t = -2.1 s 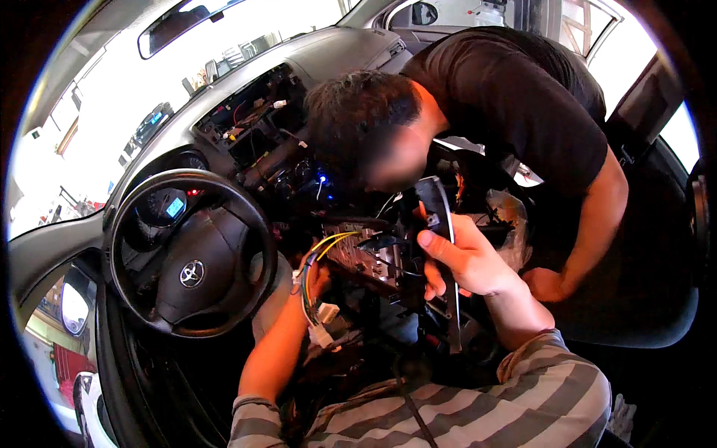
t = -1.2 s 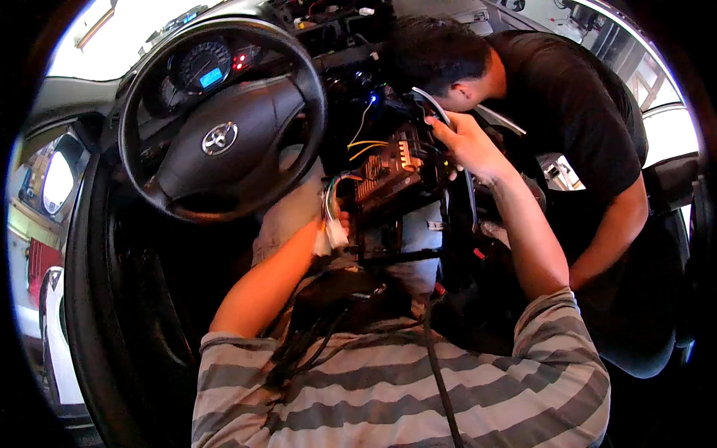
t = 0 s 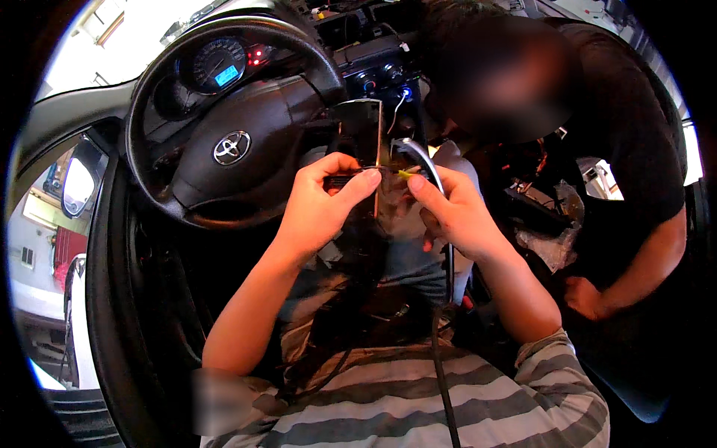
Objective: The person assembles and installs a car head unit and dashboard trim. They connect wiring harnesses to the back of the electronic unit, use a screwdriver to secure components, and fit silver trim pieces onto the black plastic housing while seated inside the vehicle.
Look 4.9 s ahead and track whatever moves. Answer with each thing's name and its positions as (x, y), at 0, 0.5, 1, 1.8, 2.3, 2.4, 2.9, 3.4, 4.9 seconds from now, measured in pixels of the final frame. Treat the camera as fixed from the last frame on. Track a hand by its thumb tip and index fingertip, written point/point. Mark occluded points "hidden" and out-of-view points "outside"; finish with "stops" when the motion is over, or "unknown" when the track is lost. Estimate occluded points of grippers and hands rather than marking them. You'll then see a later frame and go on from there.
head unit in black housing with wires: (370, 207) (361, 196) (388, 198) (406, 219) (417, 225) (413, 228) (382, 218) (376, 212) (361, 235)
curved silver trim piece: (444, 207) (438, 188) (448, 146) (458, 191) (451, 192) (448, 194) (408, 166) (402, 199) (408, 254)
left hand: (374, 173)/(367, 181) (325, 149)/(325, 187) (330, 214)/(330, 217) (407, 196)/(393, 222) (424, 152)/(421, 168) (420, 147)/(419, 165) (400, 133)/(385, 164) (385, 149)/(376, 187) (456, 239)/(424, 231)
right hand: (409, 180)/(400, 188) (424, 124)/(393, 137) (393, 123)/(393, 109) (431, 140)/(438, 116) (415, 119)/(442, 110) (418, 117)/(433, 119) (400, 168)/(406, 137) (396, 230)/(409, 173) (470, 247)/(488, 183)

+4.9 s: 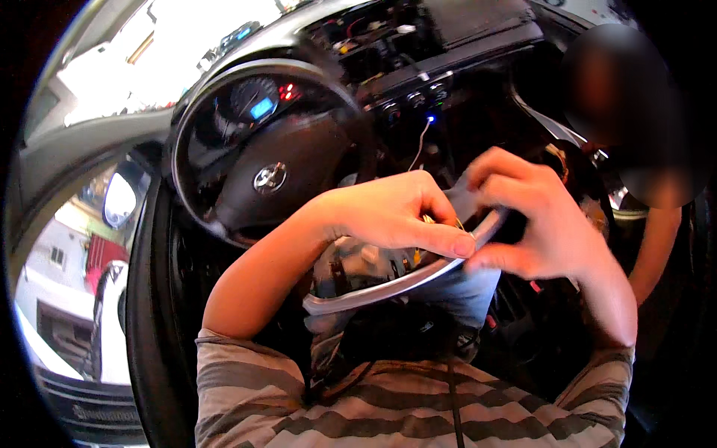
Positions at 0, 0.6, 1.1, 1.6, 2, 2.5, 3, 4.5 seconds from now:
head unit in black housing with wires: (381, 258) (400, 313) (415, 321) (421, 319) (413, 324) (432, 317) (448, 319) (441, 293)
curved silver trim piece: (420, 274) (440, 352) (455, 368) (465, 362) (487, 387) (482, 367) (489, 352) (479, 349)
left hand: (460, 260)/(437, 255) (372, 381)/(350, 343) (349, 398)/(360, 384) (360, 407)/(366, 395) (365, 409)/(361, 387) (337, 281)/(338, 258) (472, 263)/(472, 289) (479, 328)/(476, 324)
right hand: (474, 268)/(489, 211) (475, 319)/(494, 284) (508, 354)/(533, 313) (544, 324)/(546, 284) (547, 300)/(544, 292) (507, 350)/(530, 293) (499, 343)/(524, 298) (481, 342)/(509, 290)

